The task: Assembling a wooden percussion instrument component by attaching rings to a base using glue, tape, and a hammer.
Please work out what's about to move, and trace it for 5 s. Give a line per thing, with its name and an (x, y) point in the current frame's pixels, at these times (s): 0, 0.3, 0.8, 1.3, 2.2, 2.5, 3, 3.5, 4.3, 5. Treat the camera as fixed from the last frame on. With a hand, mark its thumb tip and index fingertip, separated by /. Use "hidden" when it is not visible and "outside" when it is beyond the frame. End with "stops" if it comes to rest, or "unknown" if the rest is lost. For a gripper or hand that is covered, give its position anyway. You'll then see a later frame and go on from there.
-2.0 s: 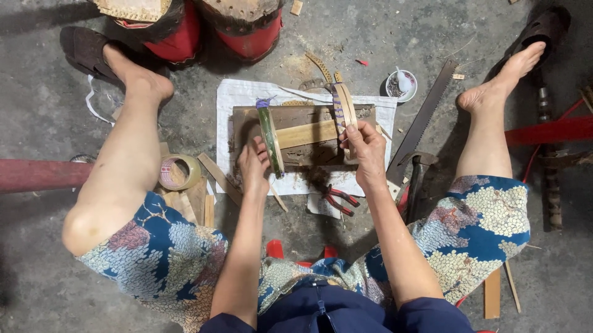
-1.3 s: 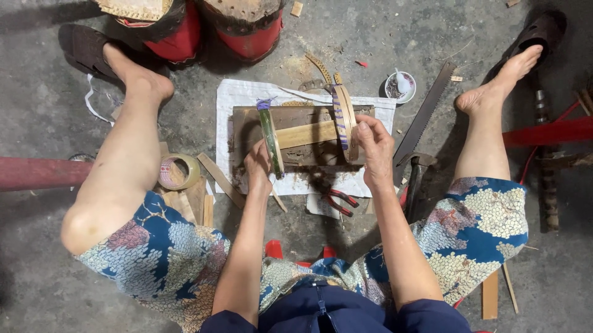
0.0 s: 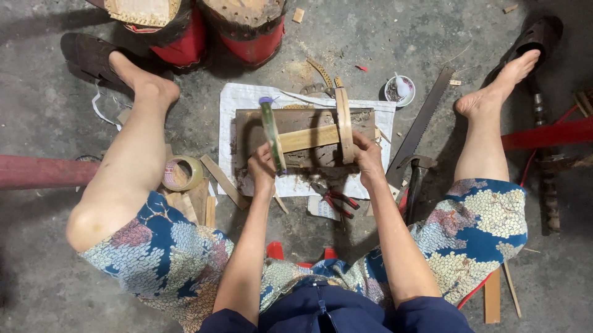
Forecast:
wooden frame with two bamboo rings: (309, 138) (307, 140) (307, 142) (308, 145) (307, 146) (310, 144) (295, 142) (295, 142) (306, 141) (305, 132)
flat wooden slat: hidden hidden hidden hidden (146, 238) (101, 249) (276, 188) (376, 157) (353, 155) (368, 122)
left hand: (277, 148)/(273, 143) (275, 150)/(270, 143) (251, 153)/(248, 145) (21, 244)/(11, 228) (171, 247)/(150, 254) (91, 268)/(122, 236) (263, 226)/(234, 190) (250, 156)/(243, 132) (279, 146)/(274, 139) (278, 170)/(276, 152)
right hand: (340, 146)/(346, 132) (339, 146)/(344, 132) (340, 141)/(343, 133) (349, 147)/(347, 135) (353, 148)/(355, 139) (355, 144)/(356, 137) (395, 151)/(366, 124) (401, 149)/(390, 143) (355, 140)/(352, 133) (374, 111)/(369, 102)

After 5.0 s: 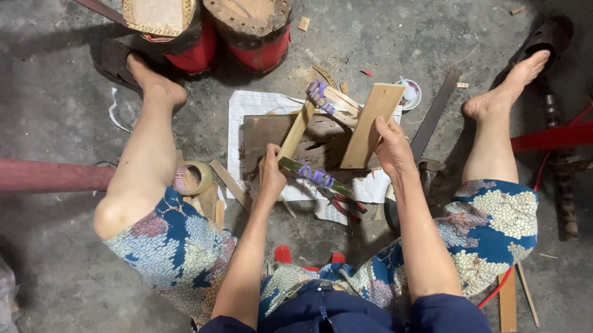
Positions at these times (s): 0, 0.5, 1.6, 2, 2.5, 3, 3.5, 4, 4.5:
flat wooden slat: (372, 126) (375, 127) (324, 144) (323, 146) (323, 146) (324, 143) (323, 143) stops
left hand: (285, 174)/(282, 157) (297, 170)/(295, 157) (302, 174)/(297, 166) (302, 172)/(295, 164) (303, 174)/(295, 164) (304, 172)/(295, 164) stops
right hand: (377, 115)/(373, 107) (383, 119)/(379, 113) (333, 135)/(334, 130) (334, 133)/(345, 126) (351, 118)/(346, 120) (350, 115)/(344, 118) (349, 123)/(346, 119) (346, 137)/(341, 132) (353, 183)/(349, 153)

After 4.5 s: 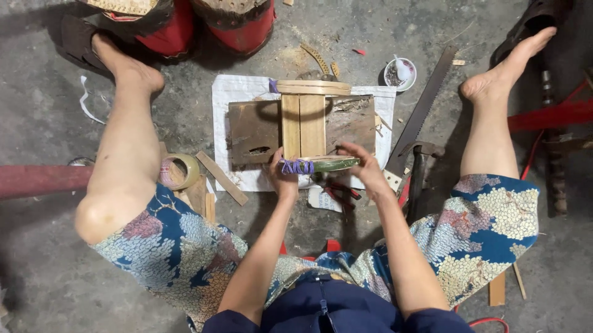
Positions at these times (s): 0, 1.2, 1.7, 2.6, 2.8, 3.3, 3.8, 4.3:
right hand: (348, 171)/(343, 140) (324, 160)/(328, 151) (322, 158)/(326, 155) (321, 154)/(325, 155) (322, 153)/(326, 154) (326, 157)/(329, 156) (329, 160)/(331, 157) (325, 156)/(329, 156)

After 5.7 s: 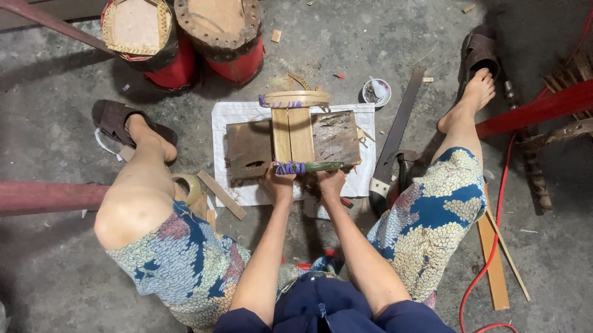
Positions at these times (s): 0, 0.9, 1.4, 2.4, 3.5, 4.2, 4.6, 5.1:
wooden frame with two bamboo rings: (293, 133) (294, 134) (294, 134) (295, 136) (296, 151) (297, 148) (297, 146) (296, 140)
flat wooden slat: (301, 134) (301, 135) (301, 136) (303, 136) (305, 149) (305, 147) (305, 145) (304, 140)
left hand: (293, 173)/(285, 168) (297, 177)/(297, 178) (304, 193)/(304, 176) (310, 191)/(308, 178) (315, 189)/(309, 168) (316, 187)/(308, 165) (310, 186)/(308, 165) (309, 194)/(310, 174)
right hand: (314, 162)/(320, 163) (314, 163)/(319, 161) (315, 165)/(320, 159) (345, 171)/(341, 164) (373, 105)/(379, 105) (379, 98)/(380, 101) (380, 87)/(381, 86) (363, 132)/(364, 127)

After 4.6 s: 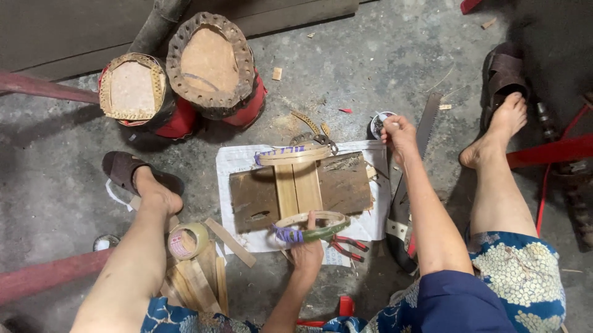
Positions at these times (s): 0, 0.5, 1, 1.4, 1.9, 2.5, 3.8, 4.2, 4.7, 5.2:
left hand: (314, 231)/(311, 210) (312, 245)/(312, 223) (309, 236)/(314, 220) (309, 228)/(311, 218) (312, 225)/(316, 231) (313, 232)/(315, 233) (311, 227)/(315, 233) (314, 225)/(315, 231) (312, 225)/(314, 234) (311, 228)/(312, 235)
right hand: (385, 123)/(386, 122) (369, 171)/(370, 165) (352, 218)/(356, 211) (336, 233)/(334, 228) (319, 235)/(317, 233) (322, 228)/(324, 234) (313, 228)/(316, 235) stops

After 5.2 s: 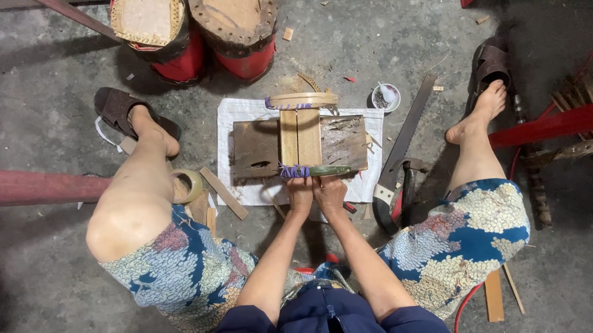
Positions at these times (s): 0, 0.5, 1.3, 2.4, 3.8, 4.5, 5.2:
red-handled pliers: (348, 207) (348, 207) (348, 207) (348, 207) (321, 187) (342, 206) (344, 212)
right hand: (316, 175)/(319, 180) (323, 181)/(319, 182) (333, 170)/(330, 161) (331, 172)/(331, 162) (327, 216)/(339, 200) (328, 214)/(339, 208) (334, 214)/(340, 192)

